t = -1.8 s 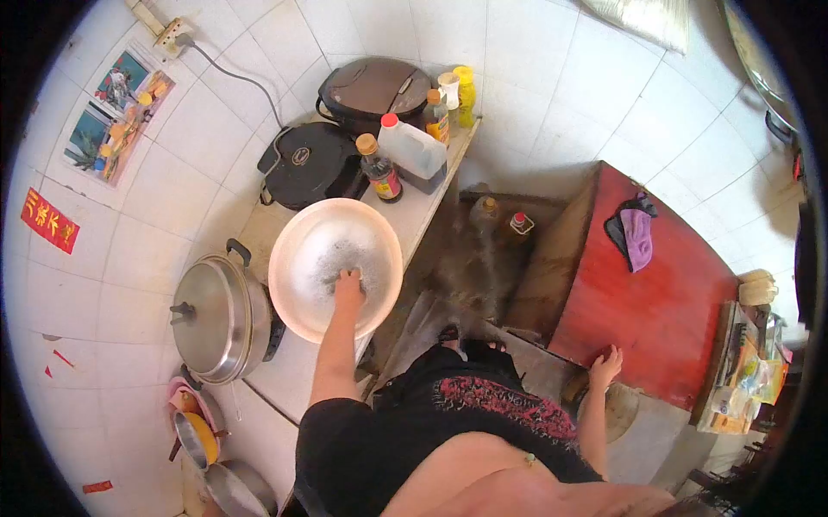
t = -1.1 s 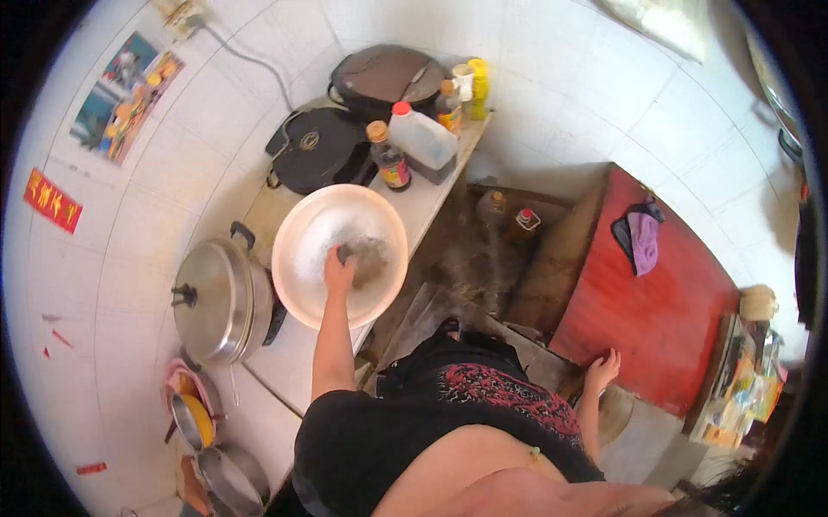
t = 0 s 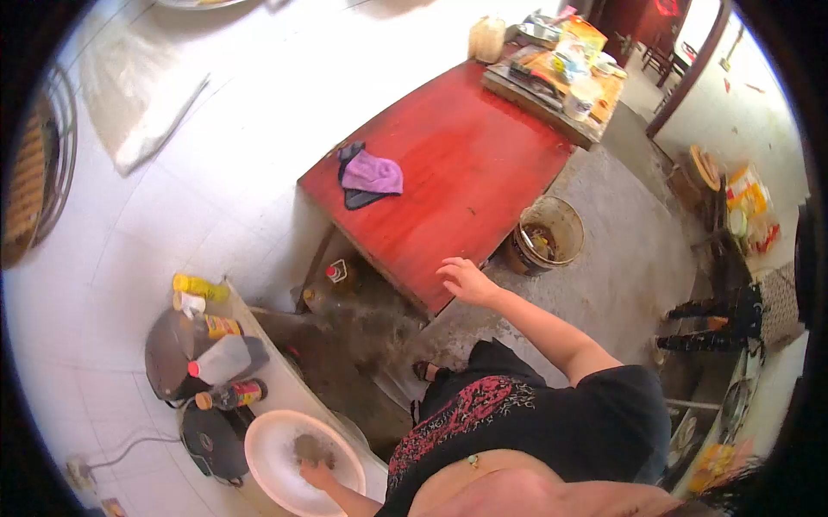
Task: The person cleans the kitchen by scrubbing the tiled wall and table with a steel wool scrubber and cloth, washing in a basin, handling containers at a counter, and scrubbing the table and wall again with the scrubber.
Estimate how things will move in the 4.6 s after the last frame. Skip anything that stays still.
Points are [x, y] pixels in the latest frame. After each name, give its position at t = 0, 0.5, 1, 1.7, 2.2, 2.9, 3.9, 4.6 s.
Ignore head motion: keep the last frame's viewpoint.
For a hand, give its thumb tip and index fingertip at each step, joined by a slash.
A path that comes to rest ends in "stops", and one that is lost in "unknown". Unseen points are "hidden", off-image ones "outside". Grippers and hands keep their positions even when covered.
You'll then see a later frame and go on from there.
left hand: [319, 461]/[304, 461] [412, 365]/[404, 355] [456, 335]/[451, 325] [528, 289]/[525, 283] [609, 312]/[609, 309] [690, 413]/[691, 414] [730, 464]/[733, 461] [732, 450]/[736, 450]
right hand: [446, 285]/[439, 272] [606, 265]/[598, 257] unknown

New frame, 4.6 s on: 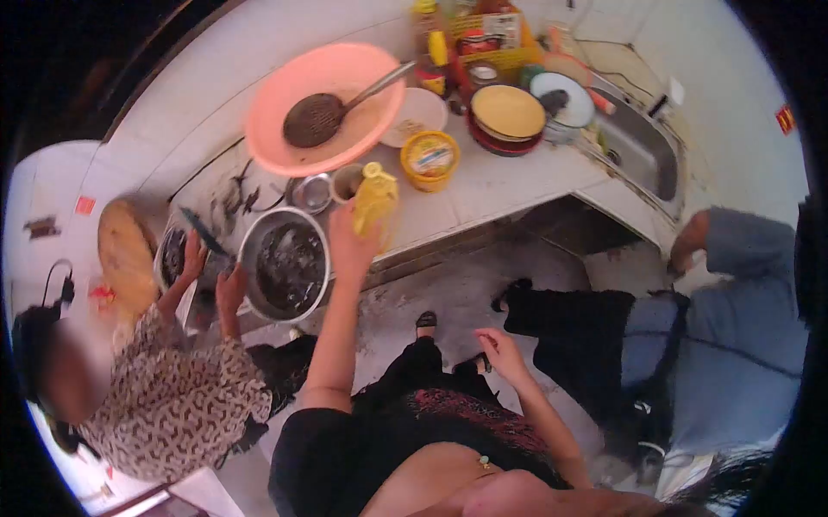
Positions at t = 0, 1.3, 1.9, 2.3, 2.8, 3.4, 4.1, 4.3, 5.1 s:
yellow plastic tub: [430, 164] [430, 164] [430, 164] [430, 164] [431, 165] [462, 192] stops
round yellow tub lid: [430, 155] [428, 153] [433, 138] [437, 146] [425, 217] [424, 223] [421, 215] stops
left hand: [373, 223]/[355, 203] [460, 181]/[426, 138] [430, 159]/[429, 137] [431, 165]/[431, 144] [421, 242]/[421, 209] [423, 240]/[420, 215] [418, 232]/[415, 207] stops
right hand: [482, 339]/[477, 334] [477, 330]/[472, 322] [491, 358]/[487, 350] [488, 326]/[487, 318] [451, 170]/[456, 166] [480, 200]/[483, 197] [437, 216]/[449, 209] [437, 217]/[447, 213] [433, 217]/[441, 210]

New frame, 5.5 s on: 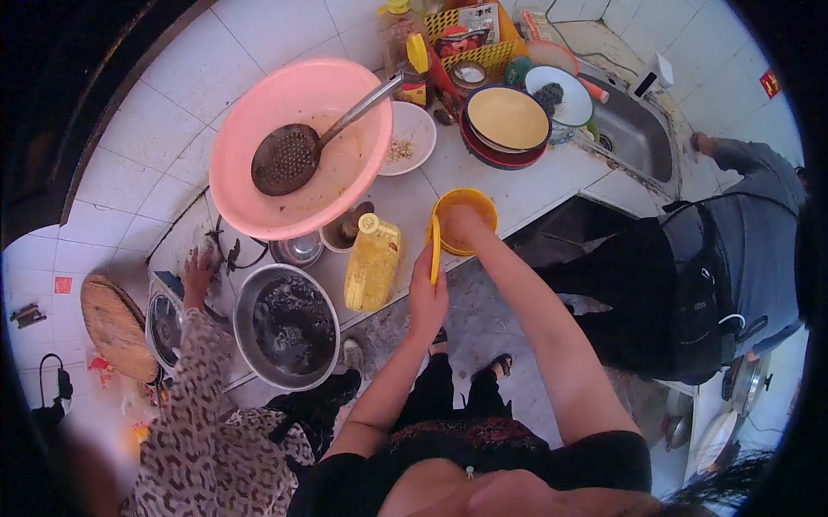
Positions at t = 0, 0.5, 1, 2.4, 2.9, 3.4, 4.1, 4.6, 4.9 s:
yellow detergent jug: [373, 264] [373, 264] [373, 264] [373, 264] [390, 240] [452, 316] hidden hidden hidden
yellow plastic tub: [464, 220] [462, 222] [462, 224] [442, 195] [442, 195] [442, 195] hidden hidden hidden
round yellow tub lid: [435, 249] [431, 241] [430, 239] [445, 192] [448, 189] [448, 189] hidden hidden hidden
left hand: [440, 264]/[430, 245] [440, 256]/[428, 239] [437, 255]/[426, 235] [482, 243]/[472, 206] [359, 260]/[352, 237] [486, 325]/[487, 310] [607, 492]/[612, 491] outside outside
right hand: [444, 229]/[449, 226] [442, 222]/[445, 222] [444, 220]/[447, 220] [533, 337]/[523, 330] [553, 383]/[544, 379] [575, 467]/[571, 459] outside outside outside

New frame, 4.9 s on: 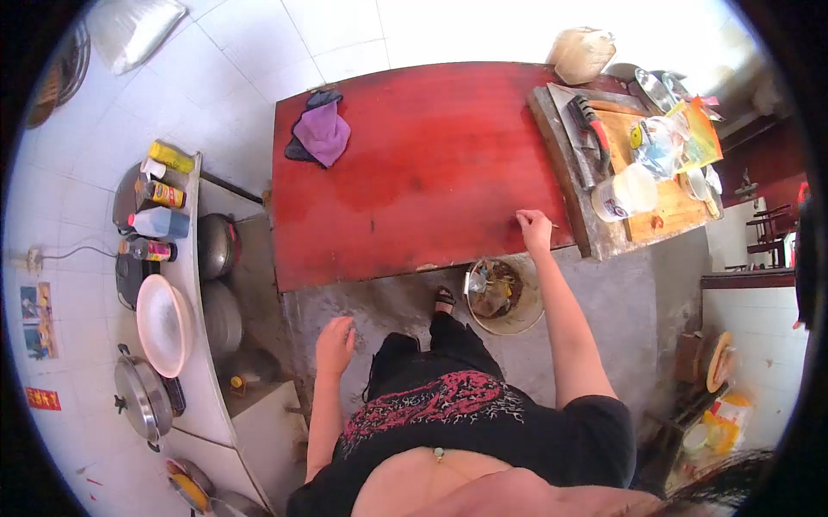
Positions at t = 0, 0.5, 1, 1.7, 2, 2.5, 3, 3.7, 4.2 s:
steel wool scrubber: hidden hidden hidden hidden hidden hidden hidden [162, 336] [346, 221]
purple and black cloth: [318, 131] [318, 131] [323, 131] [320, 163] [312, 161] [345, 185] [358, 191] [365, 189] [365, 189]
left hand: [352, 332]/[350, 320] [341, 250]/[341, 239] [324, 146]/[311, 131] [286, 172]/[300, 163] [267, 175]/[286, 157] [276, 244]/[268, 235] [182, 327]/[180, 332] [161, 328]/[162, 334] [351, 226]/[349, 212]
right hand: [522, 214]/[521, 211] [464, 200]/[486, 179] [418, 211]/[447, 190] [434, 190]/[427, 177] [442, 173]/[440, 169] [456, 195]/[467, 170] [412, 220]/[416, 206] [386, 190]/[377, 183] [443, 206]/[425, 203]

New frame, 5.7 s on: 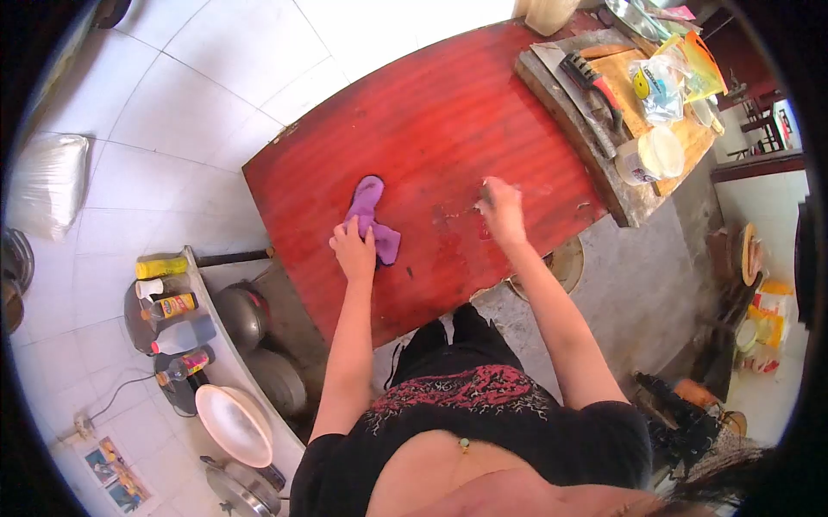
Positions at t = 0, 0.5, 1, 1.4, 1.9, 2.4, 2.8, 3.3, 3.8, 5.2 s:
steel wool scrubber: [488, 195] [494, 191] [463, 203] [471, 214] [516, 211] [571, 196] [560, 219] [436, 276] [362, 315] [309, 311]
purple and black cloth: [369, 222] [367, 233] [365, 234] [359, 214] [338, 191] stops
left hand: [370, 229]/[356, 217] [389, 235]/[372, 213] [418, 269]/[408, 242] [367, 239]/[367, 220] [365, 260]/[340, 234] [397, 310]/[384, 288] [396, 323]/[384, 302] [349, 357]/[335, 342] [323, 383]/[309, 369] [325, 393]/[316, 384]
right hand: [483, 205]/[483, 184] [491, 197]/[500, 181] [466, 209]/[462, 191] [477, 220]/[471, 205] [519, 217]/[521, 200] [566, 199]/[577, 185] [555, 220]/[566, 208] [435, 282]/[436, 266] [372, 316]/[367, 300] [317, 318]/[305, 304]

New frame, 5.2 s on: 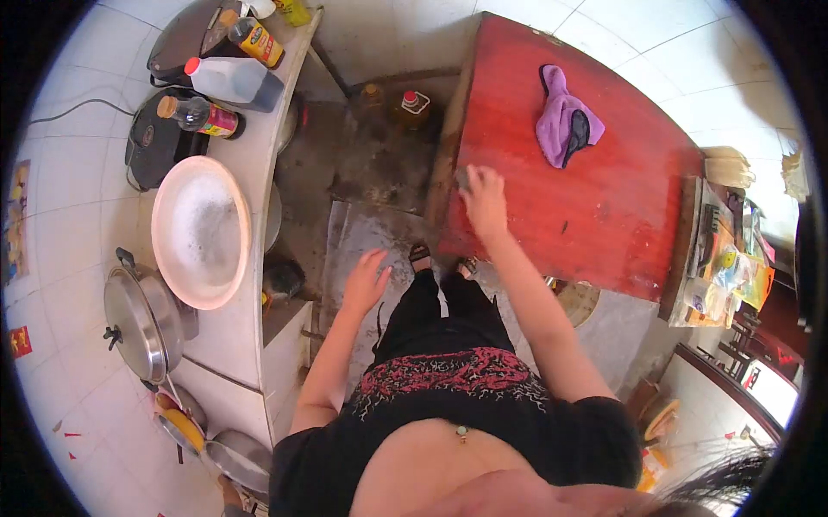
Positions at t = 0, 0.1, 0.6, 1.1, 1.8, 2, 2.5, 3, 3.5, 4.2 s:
steel wool scrubber: [464, 178] [485, 166] [491, 196] [464, 204] [467, 168] [459, 223] [460, 215] [472, 245] [519, 249] [462, 244]
left hand: [388, 270]/[383, 253] [386, 269]/[382, 251] [409, 275]/[404, 258] [404, 297]/[399, 282] [339, 270]/[339, 255] [342, 275]/[343, 260] [347, 263]/[347, 249] [351, 249]/[351, 234] [359, 251]/[359, 236] [368, 255]/[368, 241]
right hand: [465, 191]/[470, 168] [478, 177]/[487, 156] [490, 208]/[492, 186] [458, 215]/[455, 197] [455, 177]/[460, 159] [451, 228]/[455, 209] [448, 228]/[453, 209] [464, 257]/[465, 239] [510, 255]/[517, 238] [459, 251]/[463, 238]

